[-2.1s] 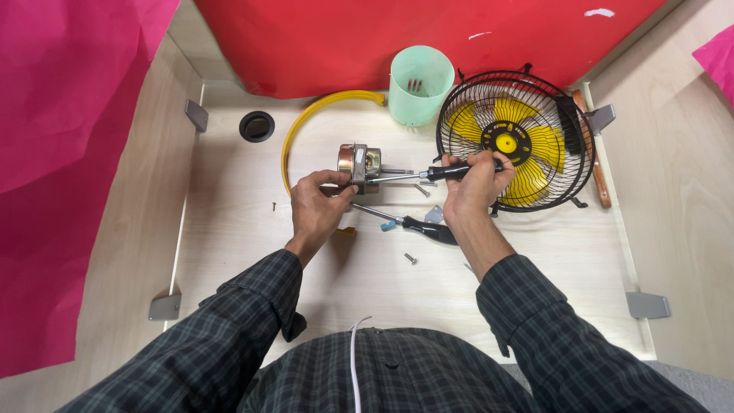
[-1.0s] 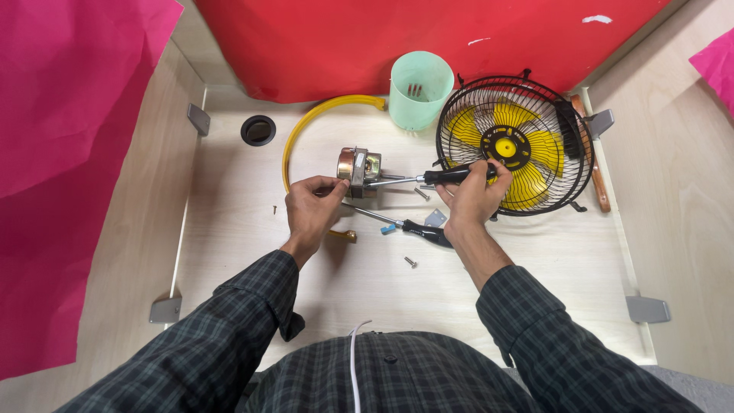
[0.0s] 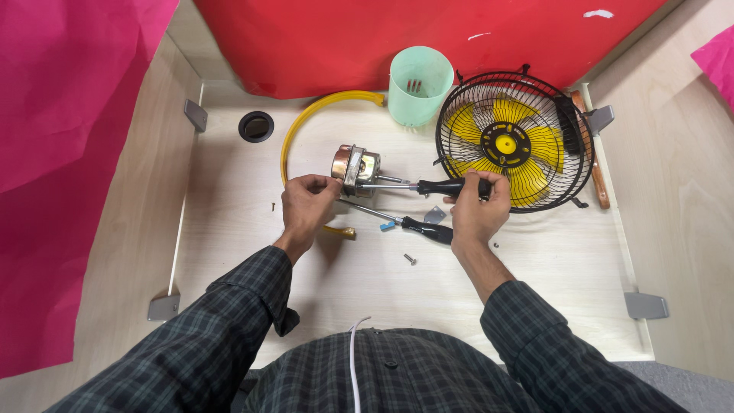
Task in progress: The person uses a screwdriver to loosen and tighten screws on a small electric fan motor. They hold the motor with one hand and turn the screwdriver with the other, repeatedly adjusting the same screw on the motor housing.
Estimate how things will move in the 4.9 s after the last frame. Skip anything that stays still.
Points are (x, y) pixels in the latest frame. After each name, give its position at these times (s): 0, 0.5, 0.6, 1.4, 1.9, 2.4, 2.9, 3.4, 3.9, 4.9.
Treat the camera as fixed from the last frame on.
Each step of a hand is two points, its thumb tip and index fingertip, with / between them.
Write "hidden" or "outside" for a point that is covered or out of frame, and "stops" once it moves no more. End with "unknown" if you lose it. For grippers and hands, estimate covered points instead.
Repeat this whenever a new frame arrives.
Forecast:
small metal fan motor: (356, 169) (352, 170) (347, 171) (337, 169) stops
black-handled screwdriver: (425, 187) (423, 184) (418, 182) (409, 179) (409, 190) (410, 187) (408, 183) stops
left hand: (338, 184)/(337, 188) (334, 184)/(334, 191) (327, 181)/(328, 187) (321, 180)/(318, 187) (322, 180)/(320, 187) (323, 181)/(321, 189) (321, 180)/(319, 187) (321, 180)/(319, 186) (322, 181)/(303, 174) (322, 181)/(311, 178)
right hand: (470, 171)/(475, 177) (460, 170)/(472, 171) (455, 168)/(467, 172) (440, 161)/(458, 165) (440, 169)/(459, 184) (436, 174)/(462, 180) (432, 172)/(462, 175) (436, 170)/(461, 171) (433, 174)/(464, 169) (440, 167)/(463, 171)

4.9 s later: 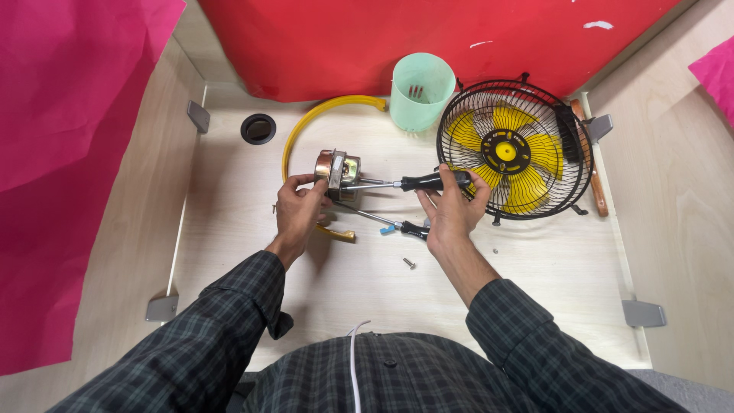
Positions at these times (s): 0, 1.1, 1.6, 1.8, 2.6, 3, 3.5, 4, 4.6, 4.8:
black-handled screwdriver: (409, 184) (379, 175) (359, 154) (354, 172) (367, 183) (370, 186) (364, 184) (358, 182) stops
left hand: (324, 184)/(314, 181) (325, 186)/(323, 189) (324, 185)/(322, 191) (325, 186)/(321, 191) (331, 191)/(330, 196) stops
right hand: (441, 172)/(464, 176) (347, 171)/(346, 163) (349, 158)/(344, 129) (341, 172)/(344, 165) (354, 198)/(361, 189) (350, 189)/(356, 189) (350, 186)/(358, 184) stops

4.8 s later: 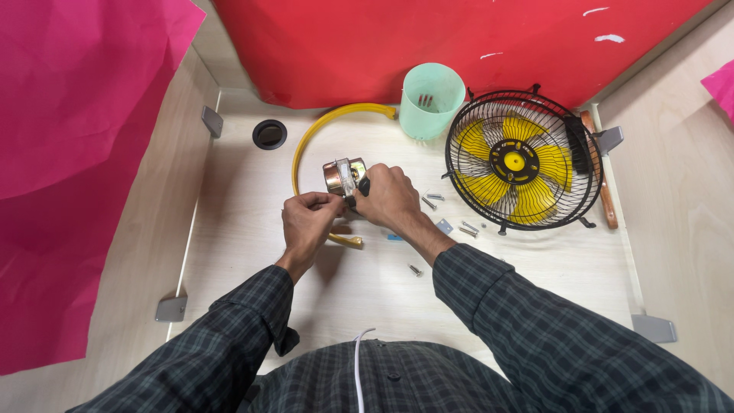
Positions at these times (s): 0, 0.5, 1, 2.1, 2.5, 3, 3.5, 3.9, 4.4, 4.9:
black-handled screwdriver: (365, 188) (364, 189) (362, 192) (366, 188) (368, 188) (370, 189) (406, 200) (424, 160) (427, 171) (428, 174)
left hand: (340, 202)/(338, 201) (341, 200)/(339, 201) (338, 202)/(336, 205) (342, 195)/(340, 200) (343, 196)/(340, 200) (344, 200)/(340, 198) (345, 200)/(341, 196) (357, 206)/(342, 196) stops
right hand: (356, 197)/(370, 190) (356, 197)/(370, 193) (354, 200)/(368, 193) (357, 196)/(367, 194) (358, 195)/(368, 193) (358, 196)/(369, 192) (376, 157)/(389, 154) (461, 127)/(480, 123) (465, 148)/(484, 144) (464, 153)/(484, 148)

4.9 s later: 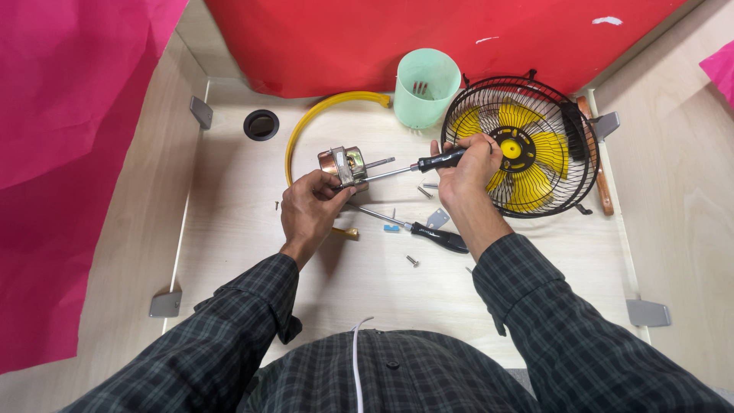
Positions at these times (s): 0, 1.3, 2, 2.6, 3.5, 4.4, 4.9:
right hand: (462, 142)/(482, 136) (463, 145)/(473, 147) (486, 150)/(485, 149) (478, 152)/(475, 152) stops

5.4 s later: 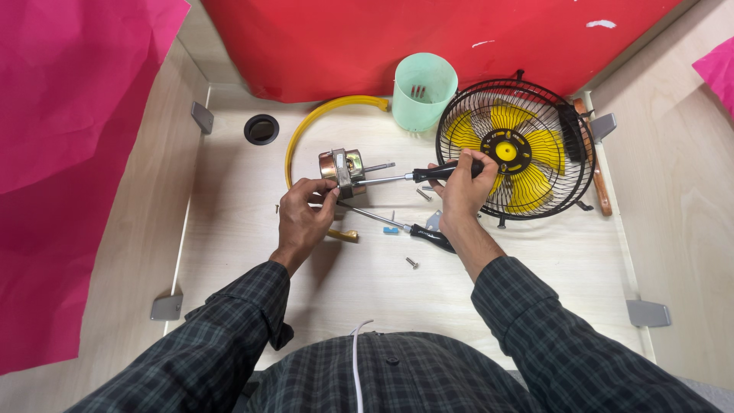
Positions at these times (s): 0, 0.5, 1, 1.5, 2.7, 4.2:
right hand: (464, 153)/(467, 154) (449, 154)/(468, 154) (449, 156)/(469, 156) (445, 156)/(467, 157) (445, 158)/(468, 158) (455, 156)/(473, 152)

